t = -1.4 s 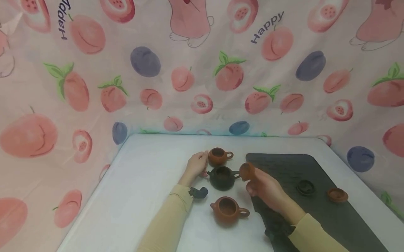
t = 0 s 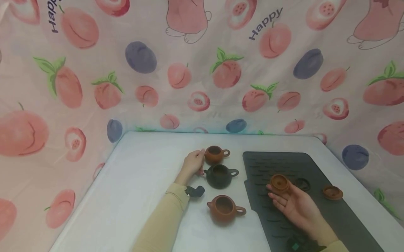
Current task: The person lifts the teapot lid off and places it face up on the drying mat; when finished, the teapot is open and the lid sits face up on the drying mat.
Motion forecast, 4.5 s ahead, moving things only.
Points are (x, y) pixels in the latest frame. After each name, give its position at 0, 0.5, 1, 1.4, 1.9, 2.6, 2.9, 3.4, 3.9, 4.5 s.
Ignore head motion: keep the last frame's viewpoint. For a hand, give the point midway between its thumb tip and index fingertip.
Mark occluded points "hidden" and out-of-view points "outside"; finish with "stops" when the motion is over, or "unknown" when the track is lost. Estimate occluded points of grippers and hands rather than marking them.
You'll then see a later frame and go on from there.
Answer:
left hand: (205, 155) (205, 155) (205, 155) (205, 155) (205, 155) (205, 155) (201, 148) (204, 162) (212, 170) (216, 163)
right hand: (283, 180) (272, 187) (271, 190) (273, 188) (274, 188) (276, 186) (278, 182) (265, 165) (238, 160) (240, 162)

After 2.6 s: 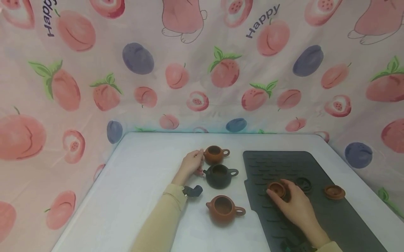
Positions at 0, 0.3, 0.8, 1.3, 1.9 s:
left hand: (204, 155) (200, 148) (202, 163) (210, 171) (214, 163)
right hand: (276, 185) (278, 182) (264, 164) (237, 160) (239, 162)

